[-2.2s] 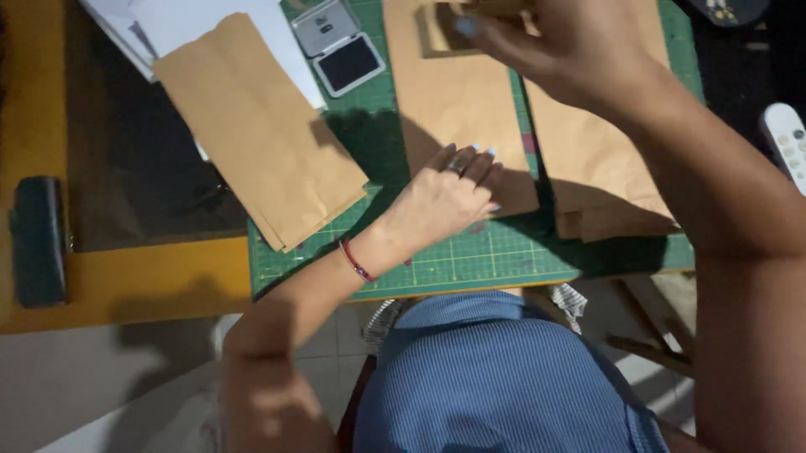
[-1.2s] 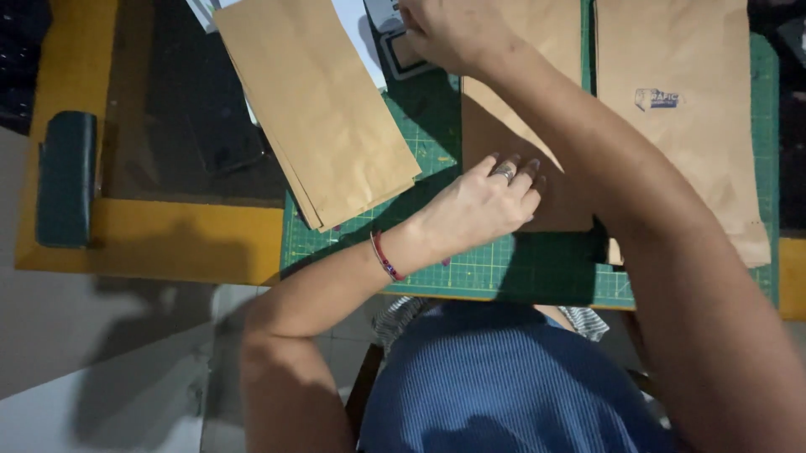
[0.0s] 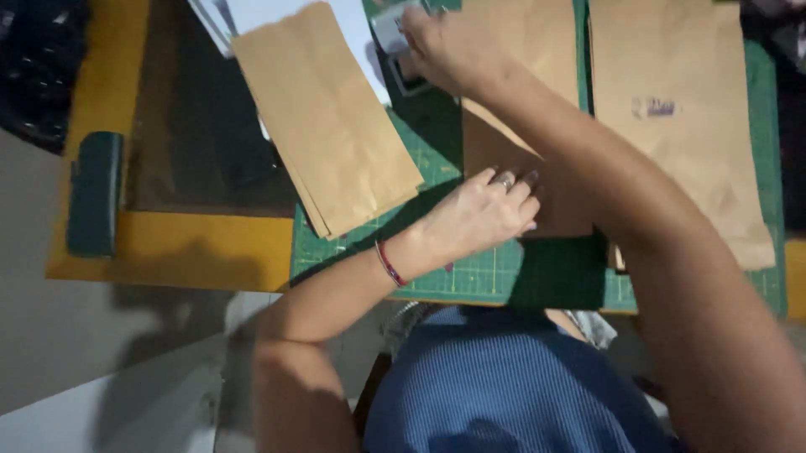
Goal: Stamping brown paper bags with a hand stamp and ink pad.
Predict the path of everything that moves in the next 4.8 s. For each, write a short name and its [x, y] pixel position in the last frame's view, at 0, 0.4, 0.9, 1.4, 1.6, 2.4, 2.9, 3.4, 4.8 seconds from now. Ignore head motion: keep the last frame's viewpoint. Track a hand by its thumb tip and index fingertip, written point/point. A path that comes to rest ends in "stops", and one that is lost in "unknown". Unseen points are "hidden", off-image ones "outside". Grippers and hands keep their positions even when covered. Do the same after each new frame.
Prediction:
wooden hand stamp: [411, 63] [453, 77] [512, 96] [506, 100] [507, 100] [517, 93] [761, 197] [745, 242] [736, 247]
left hand: [531, 220]/[531, 196] [546, 243]/[550, 221] [540, 215]/[547, 212] [543, 213]/[546, 211] [532, 200]/[540, 198] [528, 235]/[533, 184] [516, 226]/[531, 185] [514, 236]/[528, 186] [519, 228]/[506, 212]

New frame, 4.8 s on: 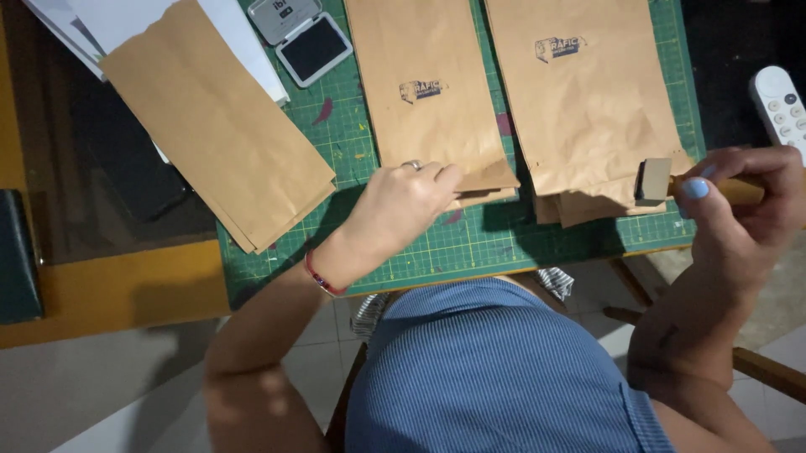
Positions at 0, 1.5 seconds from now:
wooden hand stamp: [667, 182] [728, 187]
brown paper bag: [426, 83] [571, 60]
left hand: [458, 202]/[439, 190] [554, 127]/[601, 138]
right hand: [689, 176]/[719, 175] [773, 194]/[777, 203]

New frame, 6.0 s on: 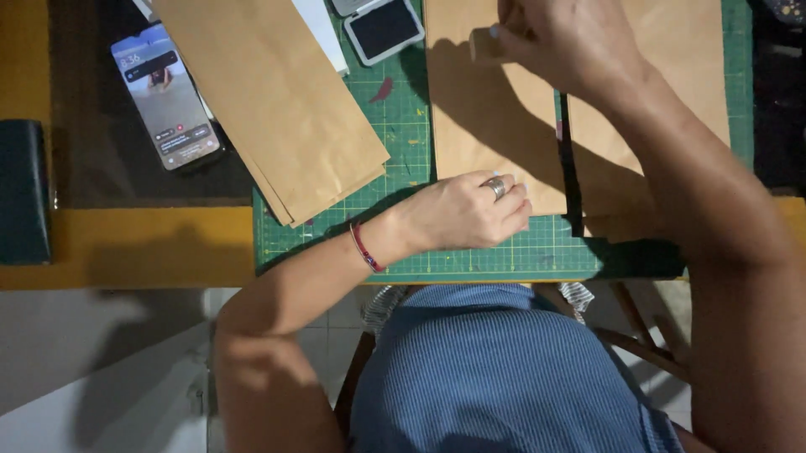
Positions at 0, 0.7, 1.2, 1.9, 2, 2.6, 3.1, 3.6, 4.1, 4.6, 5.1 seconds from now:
wooden hand stamp: [491, 44] [479, 69] [484, 64] [498, 57] [499, 56] [498, 58] [496, 57] [477, 64] [538, 34] outside outside
brown paper bag: [494, 98] [494, 98] [494, 98] [494, 98] [494, 98] [494, 98] [494, 98] [494, 98] [494, 98] [517, 56] [634, 69]
left hand: [524, 205]/[515, 201] [516, 158]/[503, 139] [493, 123]/[478, 94] [496, 108]/[486, 83] [493, 108]/[484, 85] [489, 105]/[483, 88] [488, 103]/[478, 97] [487, 121]/[476, 100] [499, 214]/[496, 160] [500, 149]/[532, 126] [622, 184]/[623, 172]
right hand: [509, 29]/[516, 31] [487, 52]/[499, 41] [477, 51]/[493, 33] [522, 87]/[511, 77] [523, 85]/[511, 77] [520, 83]/[515, 81] [526, 84]/[523, 82] [484, 49]/[509, 46] [564, 15]/outside outside outside

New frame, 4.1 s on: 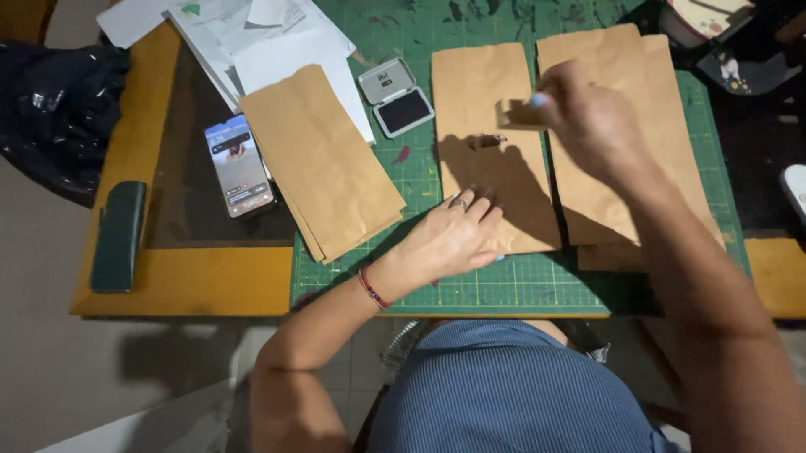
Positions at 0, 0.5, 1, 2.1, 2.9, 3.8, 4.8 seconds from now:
wooden hand stamp: [523, 113] [727, 68] outside [415, 109] [394, 114] stops
brown paper bag: [491, 148] [501, 127] [608, 137] [617, 131] stops
left hand: [503, 255]/[497, 209] [495, 196]/[517, 177] [614, 230]/[614, 220] [537, 253]/[520, 230] [518, 238]/[507, 237] [533, 242]/[515, 223] [520, 231]/[496, 238]
right hand: [540, 100]/[549, 86] [787, 60]/[760, 72] outside/[802, 98] [423, 87]/[425, 79] [398, 91]/[403, 80] [401, 98]/[403, 83] [401, 99]/[403, 82]

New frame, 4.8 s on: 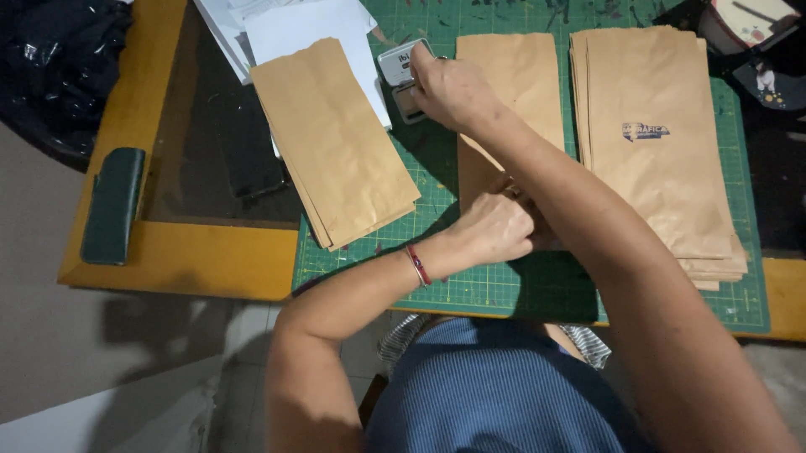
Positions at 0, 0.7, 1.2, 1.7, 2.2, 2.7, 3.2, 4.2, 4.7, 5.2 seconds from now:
wooden hand stamp: [408, 101] [411, 98] [417, 94] [412, 99] [425, 89] [515, 114] [504, 126] [688, 165] [801, 189] outside
brown paper bag: [511, 138] [511, 138] [511, 138] [511, 138] [511, 138] [511, 138] [511, 138] [520, 138] [556, 114] [647, 143]
left hand: [532, 234]/[507, 238] [515, 226]/[507, 234] [522, 226]/[516, 232] [533, 227]/[554, 204] [540, 236]/[541, 216] [557, 236]/[563, 223] [544, 228]/[558, 220] [517, 222]/[539, 203] [567, 192]/[596, 168] [664, 258]/[664, 225]
right hand: [419, 86]/[423, 69] [418, 85]/[425, 67] [421, 82]/[429, 63] [421, 87]/[421, 70] [425, 87]/[442, 78] [527, 106]/[533, 96] [516, 118]/[524, 104] unknown

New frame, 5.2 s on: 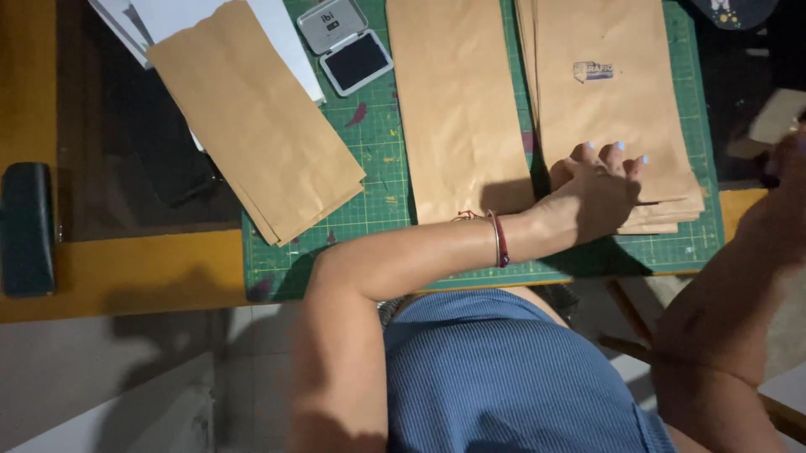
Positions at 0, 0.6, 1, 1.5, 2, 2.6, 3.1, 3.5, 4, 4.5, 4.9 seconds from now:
wooden hand stamp: [778, 120] [375, 57] [351, 61] [349, 62] [340, 62] stops
left hand: [628, 199]/[626, 166] [531, 206]/[501, 189] [520, 208]/[492, 207] [496, 213]/[470, 209] [500, 199]/[471, 210] [495, 197]/[470, 211] [499, 193]/[469, 209] [494, 193]/[468, 210] [493, 194]/[468, 211] [503, 199]/[466, 211] [497, 194]/[466, 212]
right hand: [783, 146]/[774, 142] [383, 43]/[389, 22] [355, 46]/[358, 25] [355, 42]/[358, 26] [337, 47]/[348, 29] stops

